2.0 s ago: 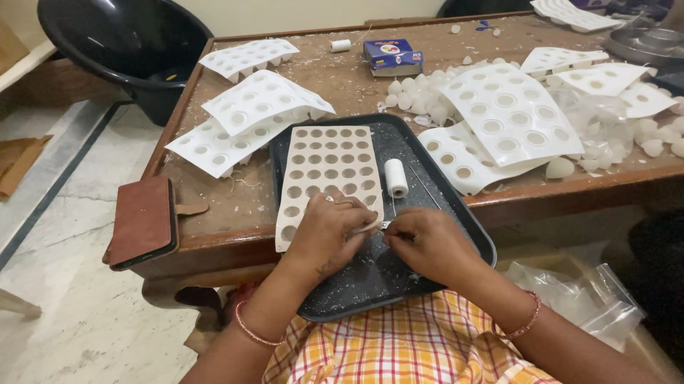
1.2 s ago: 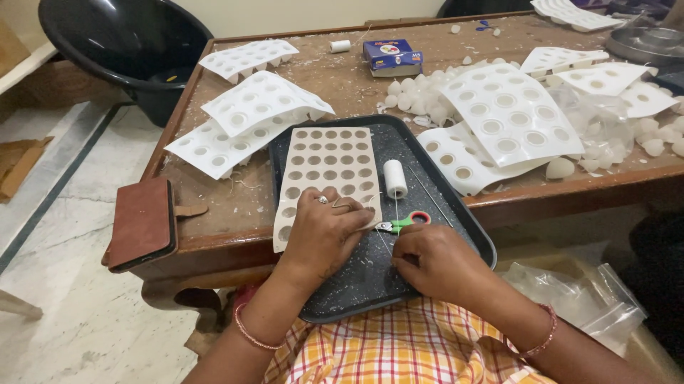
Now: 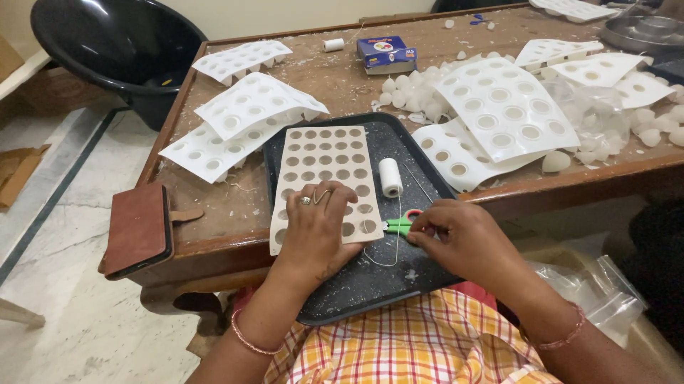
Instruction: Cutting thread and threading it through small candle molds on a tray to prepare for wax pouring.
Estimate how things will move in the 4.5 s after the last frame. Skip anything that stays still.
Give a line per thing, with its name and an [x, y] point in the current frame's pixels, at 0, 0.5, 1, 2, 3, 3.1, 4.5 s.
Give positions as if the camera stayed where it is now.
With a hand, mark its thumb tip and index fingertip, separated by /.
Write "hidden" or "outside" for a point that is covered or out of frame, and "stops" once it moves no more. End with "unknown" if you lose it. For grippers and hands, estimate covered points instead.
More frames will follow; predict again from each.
green-handled scissors: [399, 225] [399, 225] [399, 225] [399, 225] [399, 225] [399, 225] [396, 243]
white wick thread: [385, 263] [376, 256] [379, 263] [381, 265] [382, 266] [382, 266] [373, 256]
left hand: [362, 249]/[351, 199] [364, 235]/[364, 219] [362, 236]/[365, 221] [365, 237]/[363, 224] [366, 230]/[358, 219] [365, 229]/[359, 218] [360, 214]/[348, 213]
right hand: [413, 238]/[413, 230] [378, 253]/[382, 234] [374, 239]/[372, 233] [380, 250]/[380, 245] [403, 236]/[405, 226] [421, 219]/[421, 212] [431, 265]/[427, 231]

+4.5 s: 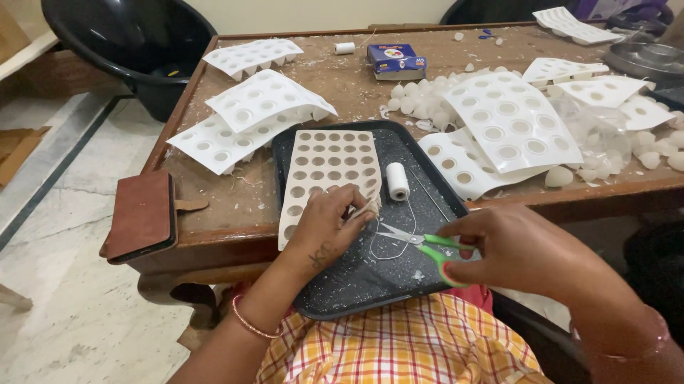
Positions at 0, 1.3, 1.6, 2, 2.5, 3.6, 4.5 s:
beige silicone candle mold: [330, 185] [335, 183] [335, 184] [335, 184] [337, 186] [370, 174] [370, 174]
green-handled scissors: [423, 242] [419, 246] [419, 248] [419, 250] [469, 232] [470, 217] [470, 217]
white wick thread: [385, 257] [384, 254] [384, 255] [383, 255] [393, 256] hidden [422, 240]
left hand: [375, 214]/[363, 213] [380, 218]/[368, 215] [381, 218]/[367, 216] [381, 218]/[367, 214] [382, 232]/[377, 207] [419, 297]/[419, 236] [408, 246]/[408, 240]
right hand: [444, 270]/[440, 236] [429, 268]/[427, 246] [430, 270]/[428, 249] [430, 269]/[426, 250] [478, 258]/[480, 238] [404, 264]/[400, 251] [439, 240]/[442, 233]

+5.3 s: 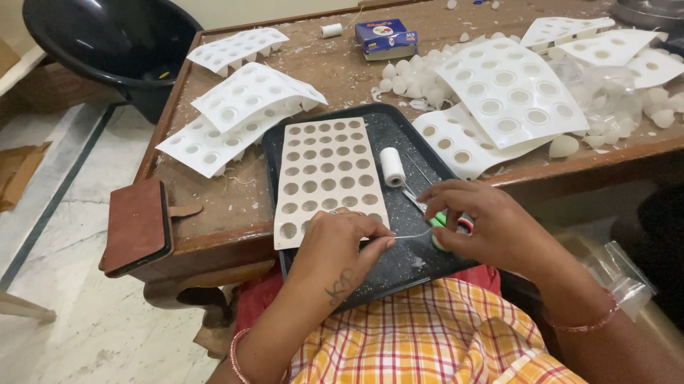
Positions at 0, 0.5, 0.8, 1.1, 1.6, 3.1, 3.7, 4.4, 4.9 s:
long metal needle: [423, 175] [423, 175] [423, 175] [437, 182] [459, 193] [372, 234] [393, 270] stops
white wick thread: [411, 236] [424, 221] [460, 230] [465, 224] [458, 226] [425, 232] [438, 243] stops
left hand: [392, 242]/[387, 238] [420, 218]/[410, 217] [431, 171]/[428, 170] [447, 193]/[437, 195] [447, 199]/[441, 197] [398, 239]/[397, 230] [419, 264]/[417, 259] stops
right hand: [434, 236]/[430, 220] [434, 230]/[433, 225] [470, 231]/[469, 228] [476, 228]/[479, 226] [470, 230]/[470, 227] [441, 237]/[440, 233] [446, 251]/[454, 249] [442, 256]/[450, 255] [442, 256]/[452, 255]

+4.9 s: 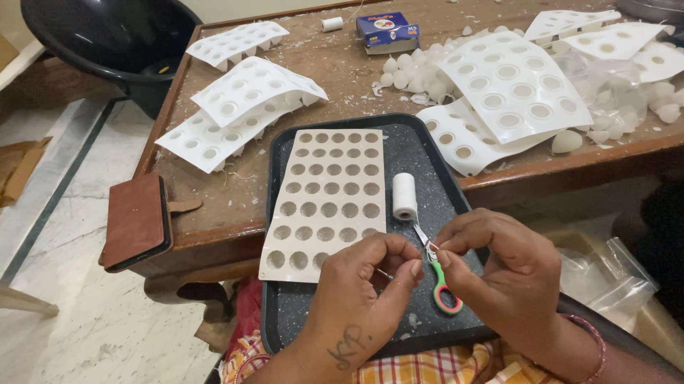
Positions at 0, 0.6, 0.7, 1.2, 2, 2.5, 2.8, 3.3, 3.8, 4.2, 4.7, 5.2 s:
white wick thread: [434, 245] [433, 245] [435, 245] [435, 246] [430, 246] [429, 247] [428, 247] [431, 247] [422, 252] [421, 250] [409, 251] [422, 251]
left hand: [416, 267]/[417, 263] [415, 266]/[417, 262] [415, 265]/[417, 261] [414, 266]/[416, 262] [413, 267]/[411, 263] [412, 266]/[411, 261] [412, 268]/[410, 262] [413, 267]/[411, 262] [412, 266]/[408, 257] [408, 260]/[405, 242] [404, 261]/[404, 256] [386, 248]/[394, 251]
right hand: [441, 254]/[452, 254] [441, 254]/[451, 254] [441, 254]/[452, 254] [440, 255]/[453, 255] [436, 255]/[451, 255] [435, 256]/[449, 256] [434, 256]/[448, 256] [436, 257]/[448, 255] [430, 260]/[439, 255] [430, 258]/[439, 253] [417, 263]/[420, 245] [432, 255]/[435, 252]

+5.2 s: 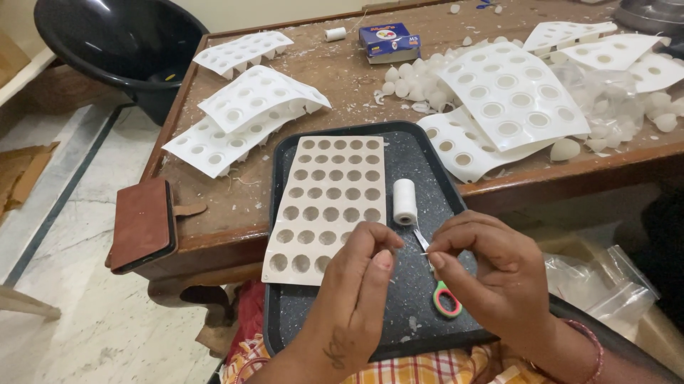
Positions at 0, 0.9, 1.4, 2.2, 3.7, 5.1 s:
long metal needle: [392, 281] [419, 256] [422, 257] [425, 258] [427, 258] [424, 252]
left hand: [390, 250]/[397, 253] [414, 267]/[410, 264] [415, 267]/[411, 271] [418, 267]/[412, 273] [422, 269]/[415, 275] [420, 272]/[412, 264]
right hand: [435, 258]/[437, 255] [440, 258]/[447, 257] [439, 261]/[448, 260] [439, 262]/[449, 260] [443, 260]/[452, 262] [439, 253]/[437, 252]

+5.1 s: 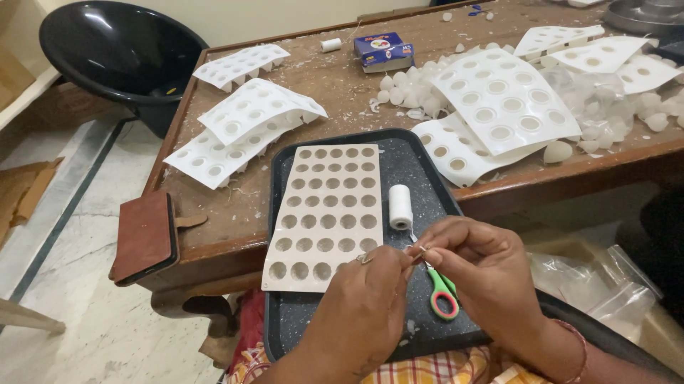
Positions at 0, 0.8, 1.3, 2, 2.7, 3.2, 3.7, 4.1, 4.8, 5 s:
beige silicone candle mold: [327, 215] [327, 215] [327, 215] [327, 215] [327, 215] [327, 215] [327, 215] [323, 213] [321, 199] [321, 198]
long metal needle: [415, 254] [413, 256] [409, 296] [506, 169] [491, 162] [508, 163] [496, 149] [429, 156] [354, 211] [346, 229]
white wick thread: [421, 249] [414, 243] [398, 219] [404, 226] [409, 228] [414, 232] [426, 243] [428, 248] [403, 258] [407, 269]
left hand: [411, 274]/[403, 267] [408, 248]/[399, 242] [386, 220]/[381, 219] [380, 217]/[388, 224] [389, 229]/[392, 231] [395, 235]/[398, 239] [365, 240]/[362, 239] [335, 300]/[336, 270] [303, 199]/[311, 202] [308, 203]/[312, 200]
right hand: [430, 254]/[428, 254] [425, 238]/[415, 237] [430, 230]/[421, 225] [435, 222]/[427, 214] [444, 216]/[445, 205] [443, 216]/[449, 208] [445, 217]/[454, 210] [430, 244]/[435, 234] [414, 293]/[379, 236] [411, 300]/[371, 247]

